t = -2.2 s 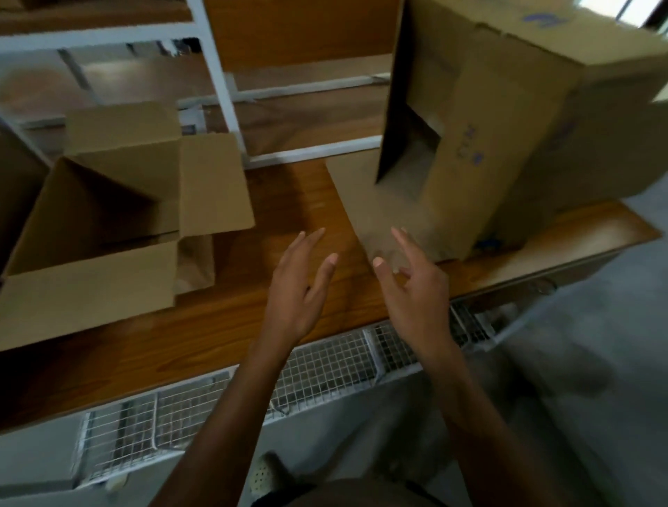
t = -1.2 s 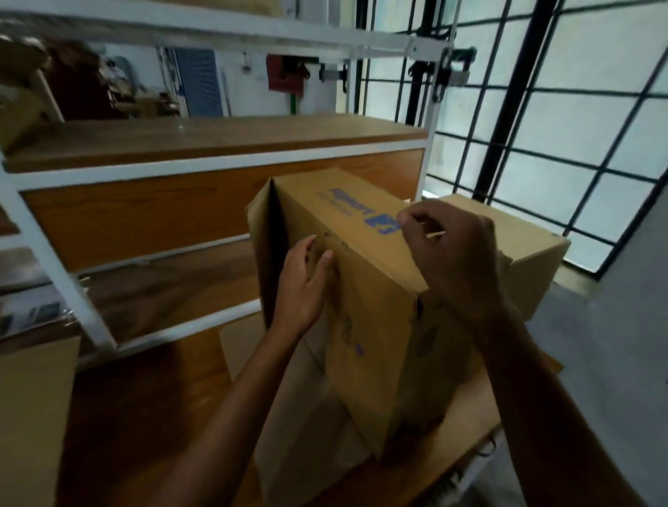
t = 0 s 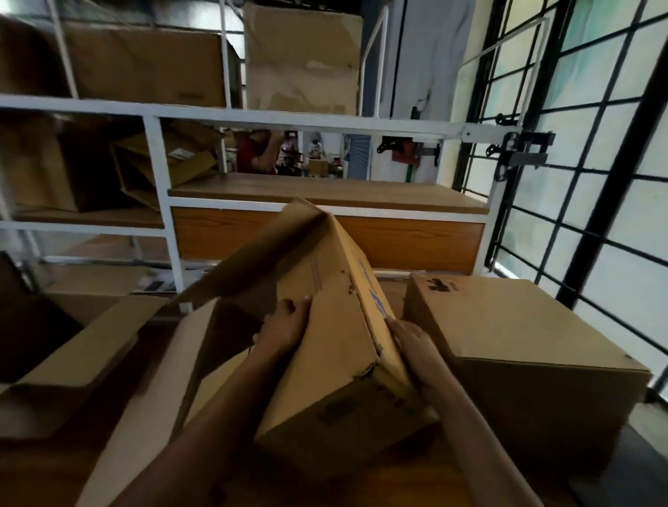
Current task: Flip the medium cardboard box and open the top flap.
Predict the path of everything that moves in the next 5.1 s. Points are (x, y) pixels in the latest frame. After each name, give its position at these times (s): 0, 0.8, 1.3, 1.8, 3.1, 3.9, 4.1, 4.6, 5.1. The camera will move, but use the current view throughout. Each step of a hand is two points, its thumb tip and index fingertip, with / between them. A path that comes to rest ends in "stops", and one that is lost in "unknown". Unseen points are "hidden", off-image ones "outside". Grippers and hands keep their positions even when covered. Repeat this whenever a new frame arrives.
Flipkart cardboard box with blue logo: (318, 350) (272, 416) (282, 416) (281, 406) (260, 461) (273, 398) (276, 381) (283, 410) (262, 422)
left hand: (308, 289)/(298, 302) (279, 383)/(265, 369) (232, 381)/(224, 381) (233, 346)/(226, 340) (234, 470)/(214, 503) (260, 303)/(262, 299) (260, 291)/(257, 278) (241, 323)/(240, 285) (220, 319)/(218, 319)
right hand: (384, 314)/(384, 326) (305, 388)/(310, 370) (270, 378)/(280, 387) (264, 335)/(284, 352) outside/(313, 489) (305, 329)/(315, 296) (318, 309)/(330, 286) (330, 333)/(345, 303) (314, 321)/(325, 322)

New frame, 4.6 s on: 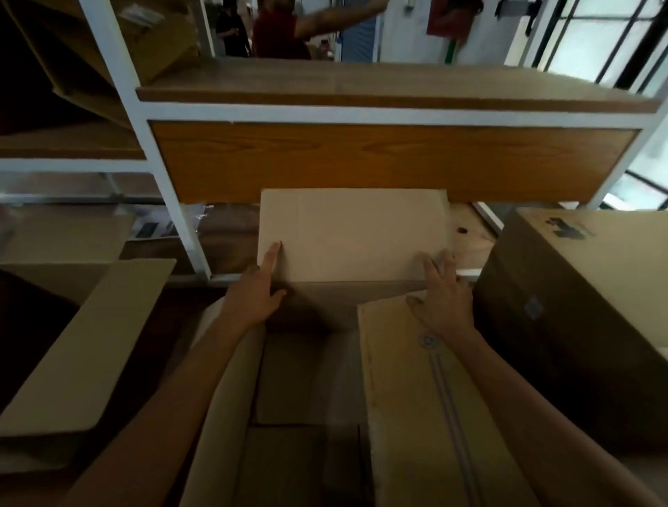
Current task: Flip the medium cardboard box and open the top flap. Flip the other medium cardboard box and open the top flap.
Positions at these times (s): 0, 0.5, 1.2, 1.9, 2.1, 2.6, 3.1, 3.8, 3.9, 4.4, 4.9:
Flipkart cardboard box with blue logo: (350, 387) (325, 396) (279, 395) (265, 405) (251, 400) (223, 408) (219, 378) (228, 374) stops
left hand: (285, 292)/(275, 241) (256, 290)/(252, 288) (266, 289)/(262, 286) (434, 305)/(428, 298) (462, 350)/(419, 341) (433, 407)/(418, 396) (401, 379)/(393, 364) outside/(562, 464) outside outside outside
right hand: (408, 299)/(425, 257) (387, 286)/(398, 283) (349, 290)/(360, 271) (502, 279)/(453, 303) (534, 297)/(523, 318) (460, 433)/(449, 423) (426, 439)/(406, 424) outside/(611, 505) outside outside outside

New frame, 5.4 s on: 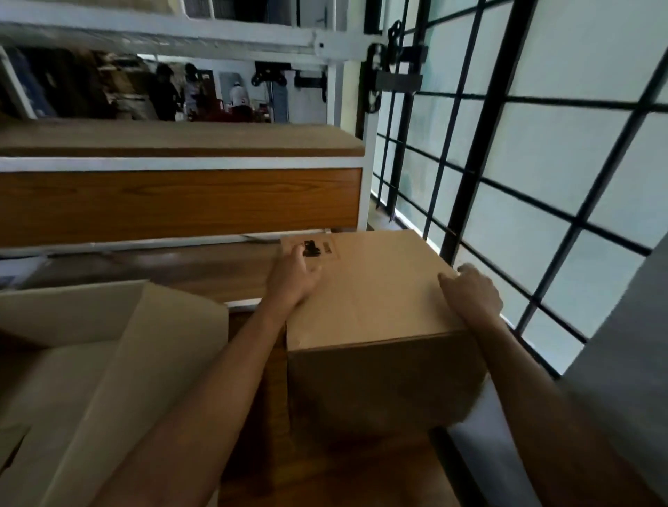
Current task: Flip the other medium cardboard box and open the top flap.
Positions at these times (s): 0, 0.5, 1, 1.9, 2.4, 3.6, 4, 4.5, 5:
plain medium cardboard box with black stamp: (381, 329) (377, 349) (359, 362) (363, 380) (417, 426) (386, 393) (378, 378) (358, 315) (352, 311)
left hand: (321, 265)/(308, 251) (293, 285)/(281, 290) (247, 317)/(257, 328) (305, 211)/(310, 226) (271, 194)/(307, 236) (297, 287)/(275, 268) (294, 287)/(293, 261) (323, 242)/(327, 211) (309, 238)/(309, 229)
right hand: (443, 279)/(456, 279) (434, 285)/(448, 280) (372, 246)/(366, 212) (450, 274)/(461, 264) (539, 238)/(511, 241) (401, 316)/(394, 312) (389, 307)/(387, 301) (376, 236)/(382, 222) (379, 220)/(381, 224)

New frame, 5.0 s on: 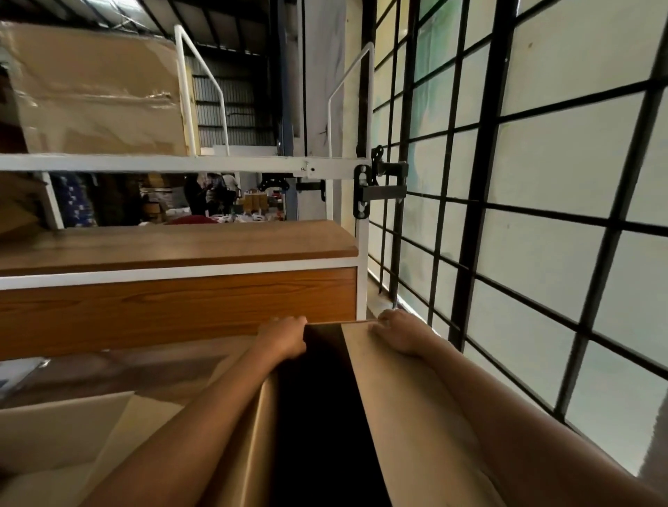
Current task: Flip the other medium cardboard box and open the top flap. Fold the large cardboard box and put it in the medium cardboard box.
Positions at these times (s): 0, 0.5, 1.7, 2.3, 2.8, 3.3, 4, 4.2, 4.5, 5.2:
plain medium cardboard box with black stamp: (350, 429) (339, 446) (336, 504) outside outside outside stops
left hand: (303, 342)/(303, 331) (271, 343)/(274, 337) (251, 425)/(240, 367) (227, 417)/(227, 412) (243, 497)/(214, 446) outside unknown
right hand: (373, 323)/(377, 324) (323, 328)/(343, 335) (402, 420)/(426, 423) (431, 499)/(429, 449) outside/(471, 479) outside unknown

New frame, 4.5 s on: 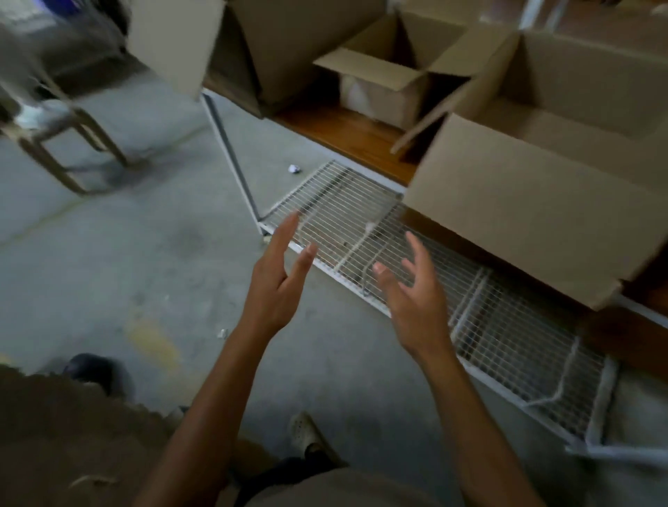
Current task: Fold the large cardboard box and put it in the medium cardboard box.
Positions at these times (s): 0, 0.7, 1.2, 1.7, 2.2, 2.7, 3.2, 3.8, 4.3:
large open cardboard box: (282, 42) (282, 42) (282, 42) outside outside (223, 0) (346, 89) stops
left hand: (311, 242)/(298, 211) (164, 79)/(150, 64) outside outside/(206, 1) outside outside outside (273, 85)/(297, 86) (367, 96)/(385, 89)
right hand: (376, 261)/(409, 226) (225, 80)/(246, 58) outside outside/(227, 1) outside outside/(250, 7) (223, 9)/outside (274, 113)/(315, 115) (388, 161)/(426, 164)

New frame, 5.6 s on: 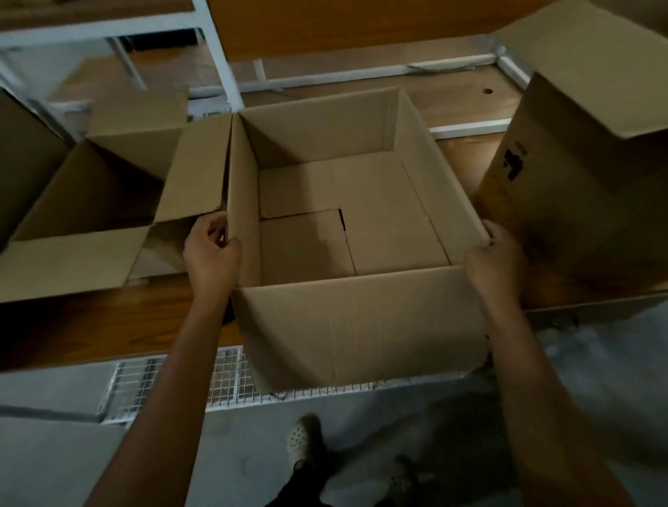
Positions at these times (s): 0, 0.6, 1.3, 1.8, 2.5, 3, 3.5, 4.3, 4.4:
Flipkart cardboard box with blue logo: (344, 220) (376, 264) (327, 400) (259, 496) hidden hidden outside outside outside
left hand: (238, 239)/(224, 212) (251, 276)/(245, 230) (166, 388)/(166, 340) (84, 437)/(114, 387) outside unknown
right hand: (473, 250)/(481, 219) (519, 356)/(556, 346) outside outside unknown

